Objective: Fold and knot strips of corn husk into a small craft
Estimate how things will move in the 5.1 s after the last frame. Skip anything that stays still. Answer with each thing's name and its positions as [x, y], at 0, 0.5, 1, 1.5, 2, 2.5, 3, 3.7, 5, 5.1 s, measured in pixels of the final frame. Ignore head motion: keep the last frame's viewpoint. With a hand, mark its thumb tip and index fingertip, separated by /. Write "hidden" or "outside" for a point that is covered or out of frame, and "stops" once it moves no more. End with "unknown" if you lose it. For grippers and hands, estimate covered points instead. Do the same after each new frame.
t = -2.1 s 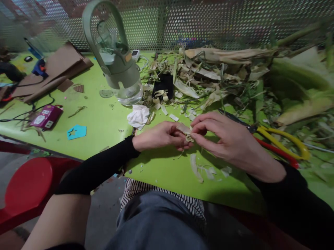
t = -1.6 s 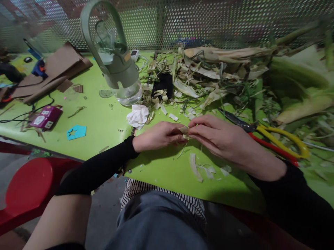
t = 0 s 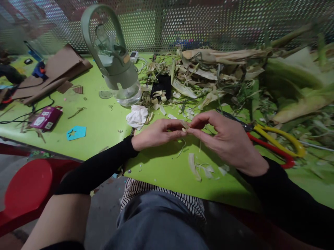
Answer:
knotted corn husk strips: [185, 129] [182, 125] [184, 134] [189, 130] [186, 125] [186, 124] [185, 124] [185, 125] [187, 130] [185, 119]
left hand: [188, 135]/[191, 134] [186, 127]/[190, 122] [181, 138]/[185, 109] [185, 137]/[190, 117] [186, 125]/[184, 121] [187, 127]/[186, 124] [189, 129]/[185, 124] [189, 128]/[186, 125] [198, 135]/[188, 135] [189, 123]/[184, 124]
right hand: [189, 127]/[190, 128] [188, 128]/[181, 118] [180, 140]/[180, 133] [186, 133]/[191, 131] [183, 131]/[182, 122] [186, 128]/[191, 116] [184, 127]/[186, 121] [185, 127]/[184, 121] [189, 117]/[190, 115] [188, 117]/[191, 113]

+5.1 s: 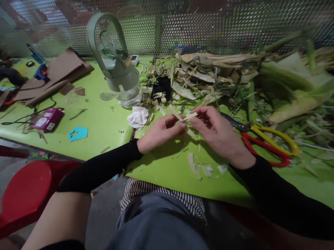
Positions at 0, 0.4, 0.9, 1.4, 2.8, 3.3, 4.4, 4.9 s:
knotted corn husk strips: [185, 120] [188, 127] [189, 123] [186, 120] [184, 122] [185, 126] [188, 124] [198, 126]
left hand: [189, 124]/[184, 125] [192, 133]/[192, 118] [192, 129]/[189, 119] [184, 119]/[181, 121] [180, 120]/[177, 122] [187, 126]/[179, 129] [185, 124]/[173, 131] [186, 126]/[175, 132]
right hand: [187, 118]/[190, 114] [185, 118]/[187, 128] [192, 115]/[194, 122] [186, 122]/[187, 126] [184, 125]/[183, 122] [180, 129]/[183, 129] [181, 124]/[182, 126] [192, 123]/[192, 124]

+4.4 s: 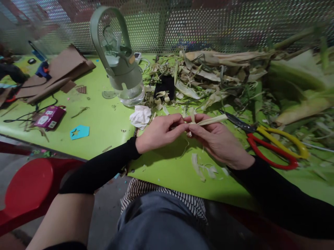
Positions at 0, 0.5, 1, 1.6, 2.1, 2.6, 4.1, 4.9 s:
knotted corn husk strips: [193, 124] [204, 127] [192, 123] [189, 123] [188, 122] [191, 132] [200, 130] [189, 123]
left hand: [190, 124]/[177, 131] [191, 126]/[179, 132] [192, 127]/[191, 122] [191, 125]/[188, 122] [191, 125]/[191, 121] [196, 139]/[189, 132] [201, 138]/[198, 131] [193, 125]/[186, 119]
right hand: [186, 124]/[186, 126] [199, 124]/[197, 124] [191, 119]/[191, 116] [186, 130]/[194, 140] [188, 120]/[200, 134] unknown

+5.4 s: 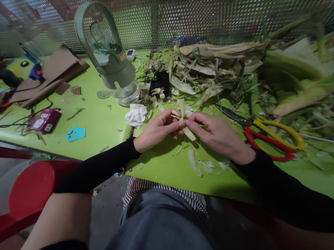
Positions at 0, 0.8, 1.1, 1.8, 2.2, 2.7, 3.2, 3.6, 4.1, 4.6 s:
knotted corn husk strips: [183, 122] [186, 128] [184, 126] [185, 127] [182, 117] [184, 122] [188, 129] [188, 125] [189, 128] [192, 129]
left hand: [188, 123]/[182, 119] [192, 133]/[185, 127] [190, 128]/[185, 127] [192, 129]/[184, 130] [184, 121]/[185, 119] [188, 124]/[182, 121] [188, 132]/[191, 133] [190, 128]/[183, 136] [193, 131]/[181, 138] [191, 130]/[191, 137]
right hand: [185, 122]/[190, 130] [187, 115]/[198, 127] [182, 120]/[191, 130] [186, 114]/[202, 129] [190, 110]/[194, 127] [187, 121]/[199, 123] [187, 118]/[191, 125] [188, 122]/[193, 129] [187, 134]/[200, 141] [193, 136]/[213, 147]

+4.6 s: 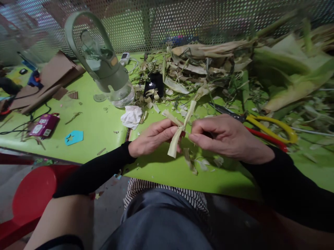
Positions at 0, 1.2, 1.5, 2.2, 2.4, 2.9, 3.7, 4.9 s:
knotted corn husk strips: [182, 128] [171, 111] [171, 112] [172, 118] [174, 118] [173, 119] [171, 118] [175, 118]
left hand: [180, 128]/[183, 135] [173, 114]/[173, 109] [172, 113]/[172, 109] [173, 116]/[172, 113] [174, 115]/[172, 114] [175, 119]/[173, 119] [171, 119]/[168, 121] [178, 121]/[173, 122]
right hand: [183, 134]/[203, 143] [179, 118]/[184, 111] [170, 127]/[178, 126] [173, 128]/[167, 122] [174, 128]/[168, 129] [175, 123]/[174, 123] [177, 121]/[172, 120] [175, 120]/[179, 119]

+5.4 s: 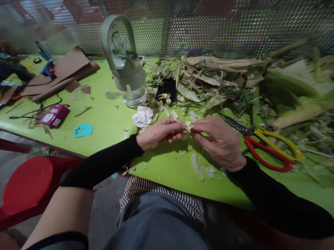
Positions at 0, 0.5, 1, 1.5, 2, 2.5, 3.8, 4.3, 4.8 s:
left hand: [187, 125]/[184, 130] [185, 126]/[183, 129] [185, 124]/[181, 127] [188, 131]/[185, 130] [191, 128]/[186, 135] [194, 126]/[184, 133] [187, 124]/[182, 127] [189, 133]/[188, 128] [192, 131]/[187, 128]

